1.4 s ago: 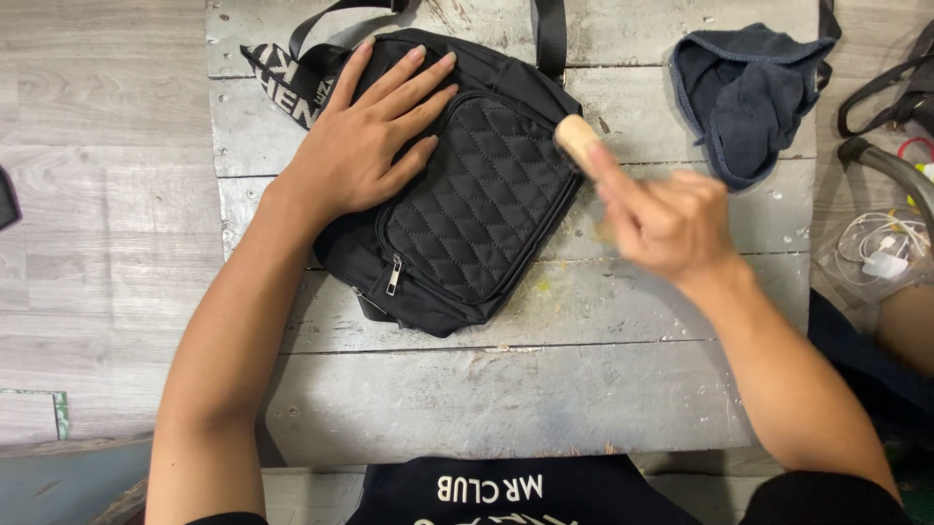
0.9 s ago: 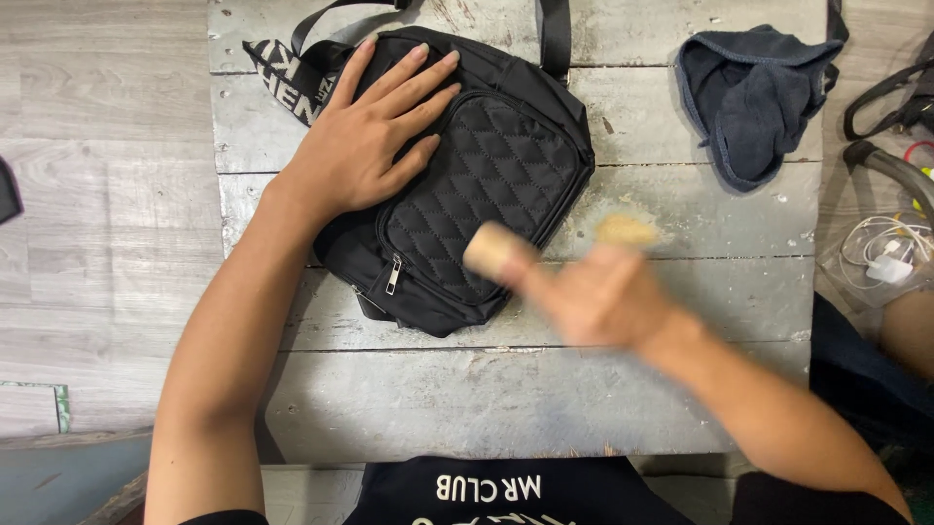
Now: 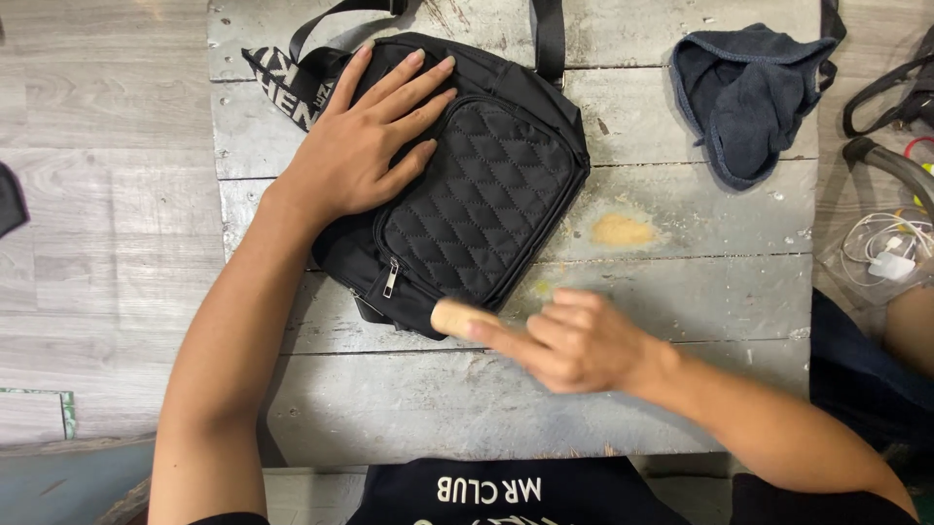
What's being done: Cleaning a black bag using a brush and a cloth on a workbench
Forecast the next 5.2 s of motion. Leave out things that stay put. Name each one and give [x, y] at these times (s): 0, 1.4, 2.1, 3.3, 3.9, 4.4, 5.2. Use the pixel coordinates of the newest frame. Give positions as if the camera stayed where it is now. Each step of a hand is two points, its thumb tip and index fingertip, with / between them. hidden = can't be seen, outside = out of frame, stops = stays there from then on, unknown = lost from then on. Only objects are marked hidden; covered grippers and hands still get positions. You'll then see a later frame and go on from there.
black quilted bag: [450, 184] [448, 189] [471, 203] stops
wooden-handled brush: [467, 324] [554, 167] [503, 240] [539, 174] [468, 287] [552, 163] [552, 169]
left hand: [432, 146]/[454, 93] [431, 150]/[455, 94] [466, 166]/[482, 108] [469, 166]/[483, 107] [468, 166]/[485, 107] [472, 166]/[485, 106] [461, 151]/[480, 112]
right hand: [517, 314]/[478, 306] [565, 210]/[546, 184] [545, 259]/[518, 224] [552, 216]/[531, 187] [521, 283]/[483, 261] [567, 200]/[547, 169] [565, 204]/[548, 166]

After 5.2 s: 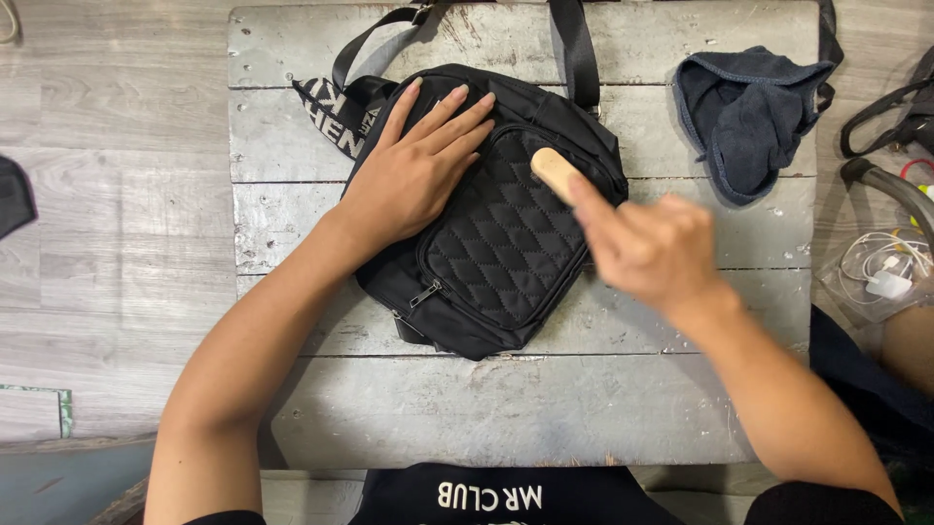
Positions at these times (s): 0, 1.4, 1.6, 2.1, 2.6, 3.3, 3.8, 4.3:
black quilted bag: [485, 210] [503, 226] [504, 226] [502, 228] [504, 225] stops
wooden-handled brush: [563, 178] [506, 233] [516, 219] [520, 214] [481, 295] [481, 295] [528, 236] [573, 179]
left hand: [475, 159]/[495, 122] [457, 168]/[507, 143] [463, 165]/[509, 141] [444, 184]/[507, 142] [450, 181]/[511, 142] stops
right hand: [574, 213]/[560, 175] [539, 263]/[509, 242] [551, 246]/[523, 216] [548, 249]/[514, 221] [538, 292]/[497, 276] [538, 293]/[494, 279] [568, 250]/[542, 222] [581, 220]/[566, 178]

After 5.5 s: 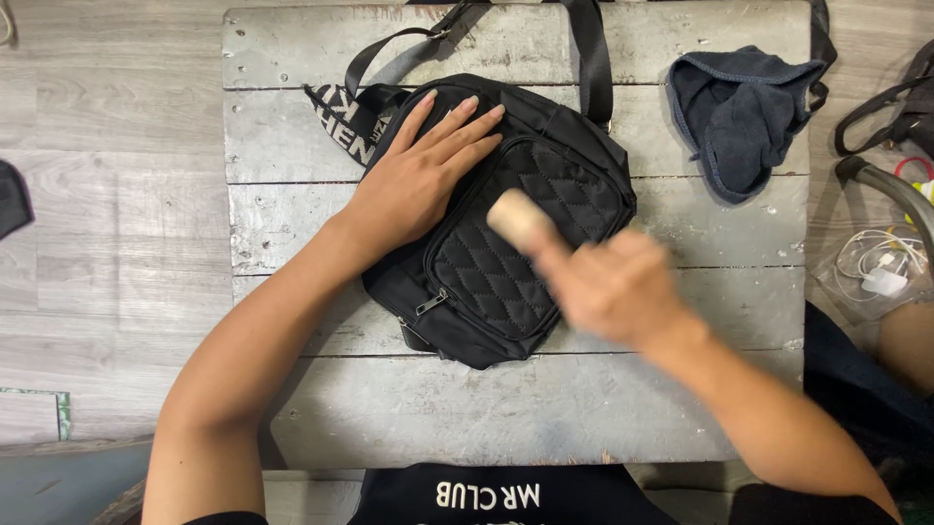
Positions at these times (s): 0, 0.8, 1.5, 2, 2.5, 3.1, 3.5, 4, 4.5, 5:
black quilted bag: [495, 219] [495, 219] [521, 149] [528, 150] [516, 158] stops
wooden-handled brush: [524, 225] [636, 162] [609, 171] [523, 241] [516, 270] [597, 175] [574, 198] [505, 280] [515, 278] [597, 174]
left hand: [448, 172]/[501, 134] [507, 132]/[508, 83] [446, 229]/[415, 240] [481, 144]/[489, 85] [467, 153]/[446, 94] [478, 175]/[477, 103] [479, 170]/[466, 97] [480, 261]/[504, 155] [474, 252]/[502, 161] [481, 242]/[502, 157]
right hand: [562, 253]/[528, 228] [657, 202]/[653, 174] [638, 213]/[634, 180] [550, 265]/[535, 244] [562, 275]/[538, 247] [595, 220]/[588, 177] [589, 238]/[572, 204] [542, 293]/[525, 264] [557, 284]/[532, 252] [622, 207]/[601, 176]

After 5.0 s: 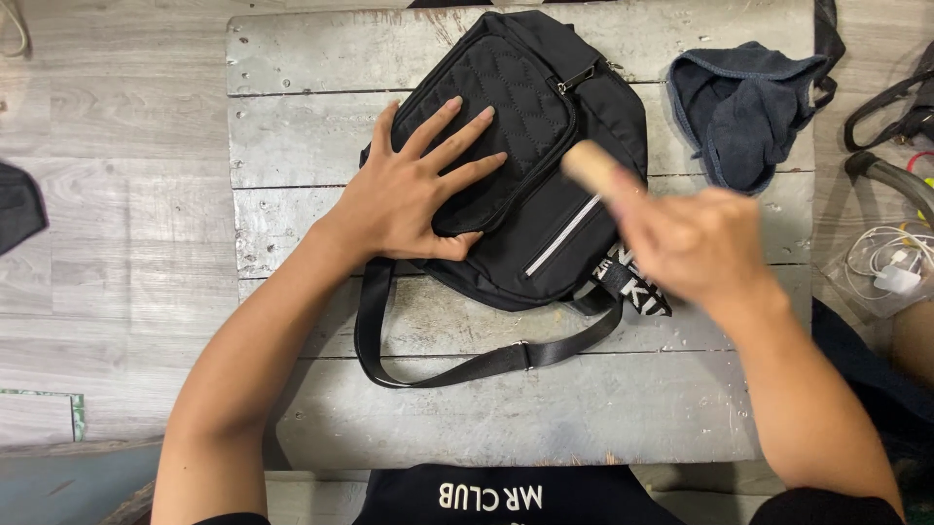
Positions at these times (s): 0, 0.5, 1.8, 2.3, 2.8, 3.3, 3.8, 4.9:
black quilted bag: [515, 162] [514, 160] [516, 146] [514, 148] [511, 145] [510, 143] [508, 146] [456, 195]
wooden-handled brush: [597, 172] [599, 167] [514, 270] [576, 182] [617, 139] [557, 206] [592, 173] [550, 211]
left hand: [481, 242]/[502, 156] [488, 246]/[503, 154] [498, 215]/[504, 138] [493, 203]/[505, 139] [491, 201]/[503, 140] [497, 222]/[503, 137] [489, 224]/[502, 138] [441, 250]/[466, 125]
right hand: [623, 206]/[601, 175] [600, 218]/[591, 175] [558, 277]/[534, 246] [606, 208]/[585, 172] [612, 184]/[607, 145] [590, 222]/[570, 192] [620, 213]/[624, 170] [586, 224]/[572, 192]

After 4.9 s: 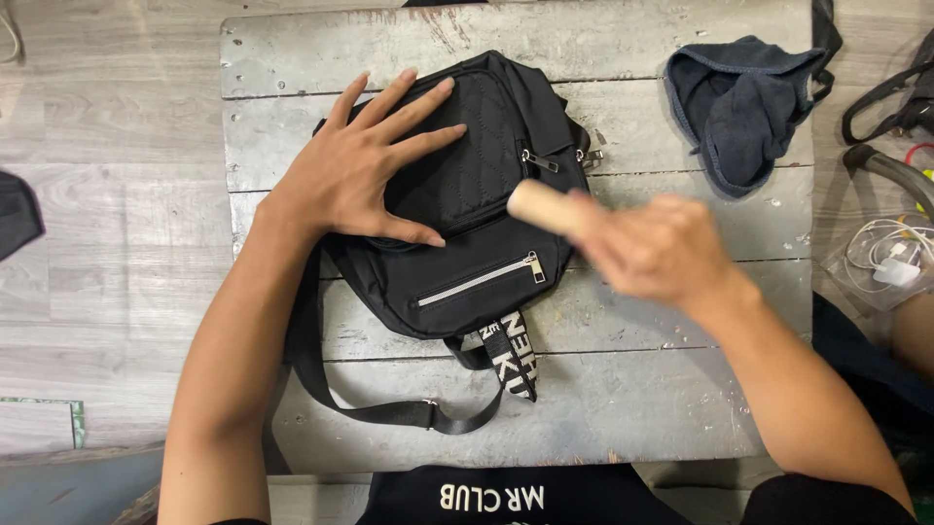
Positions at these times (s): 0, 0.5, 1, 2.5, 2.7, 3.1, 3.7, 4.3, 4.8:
black quilted bag: [455, 197] [457, 192] [457, 190] [480, 180] [481, 177] [490, 177] [499, 159] [498, 138] [495, 128]
wooden-handled brush: [550, 211] [513, 272] [524, 236] [526, 230] [499, 266] [498, 293] [584, 185] [567, 209] [569, 218]
left hand: [441, 252]/[464, 127] [441, 251]/[460, 122] [451, 239]/[459, 116] [490, 199]/[453, 101] [490, 195]/[451, 101] [481, 249]/[473, 122] [486, 245]/[483, 129] [503, 207]/[456, 106] [502, 194]/[448, 101]
right hand: [586, 224]/[571, 192] [555, 282]/[534, 243] [559, 255]/[554, 227] [552, 251]/[553, 222] [529, 280]/[531, 247] [534, 295]/[528, 261] [587, 221]/[603, 210] [592, 227]/[601, 232] [593, 236]/[604, 242]

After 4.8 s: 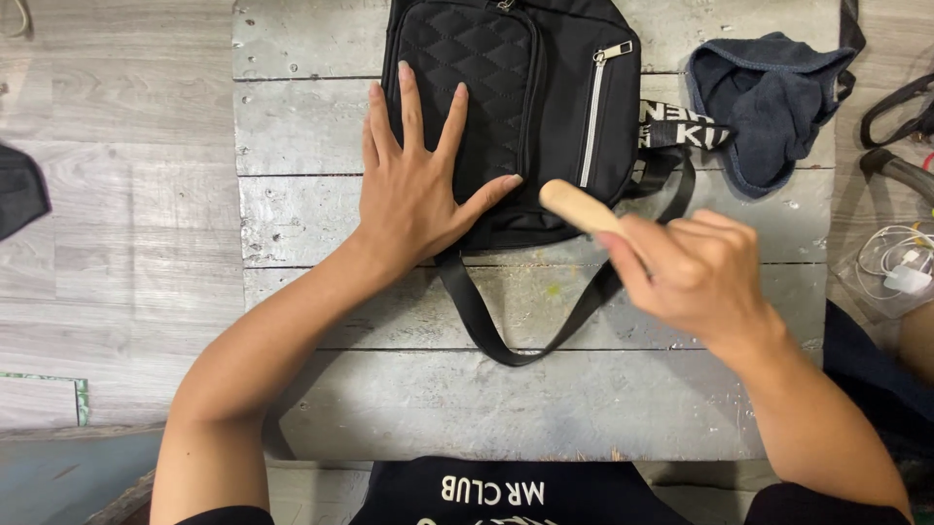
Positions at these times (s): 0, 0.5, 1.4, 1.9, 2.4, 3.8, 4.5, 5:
black quilted bag: [511, 117] [503, 117] [468, 151] stops
wooden-handled brush: [584, 211] [569, 199] [549, 235] [573, 191] [524, 247] [602, 175] [550, 229] [597, 180]
left hand: [516, 184]/[464, 87] [548, 102]/[527, 28] [503, 118]/[461, 62] stops
right hand: [607, 231]/[619, 237] [603, 224]/[626, 213] [578, 255]/[603, 269] [584, 233]/[607, 246] [553, 269]/[576, 277] [606, 221]/[631, 234] [579, 248]/[595, 251] [597, 228]/[620, 232]

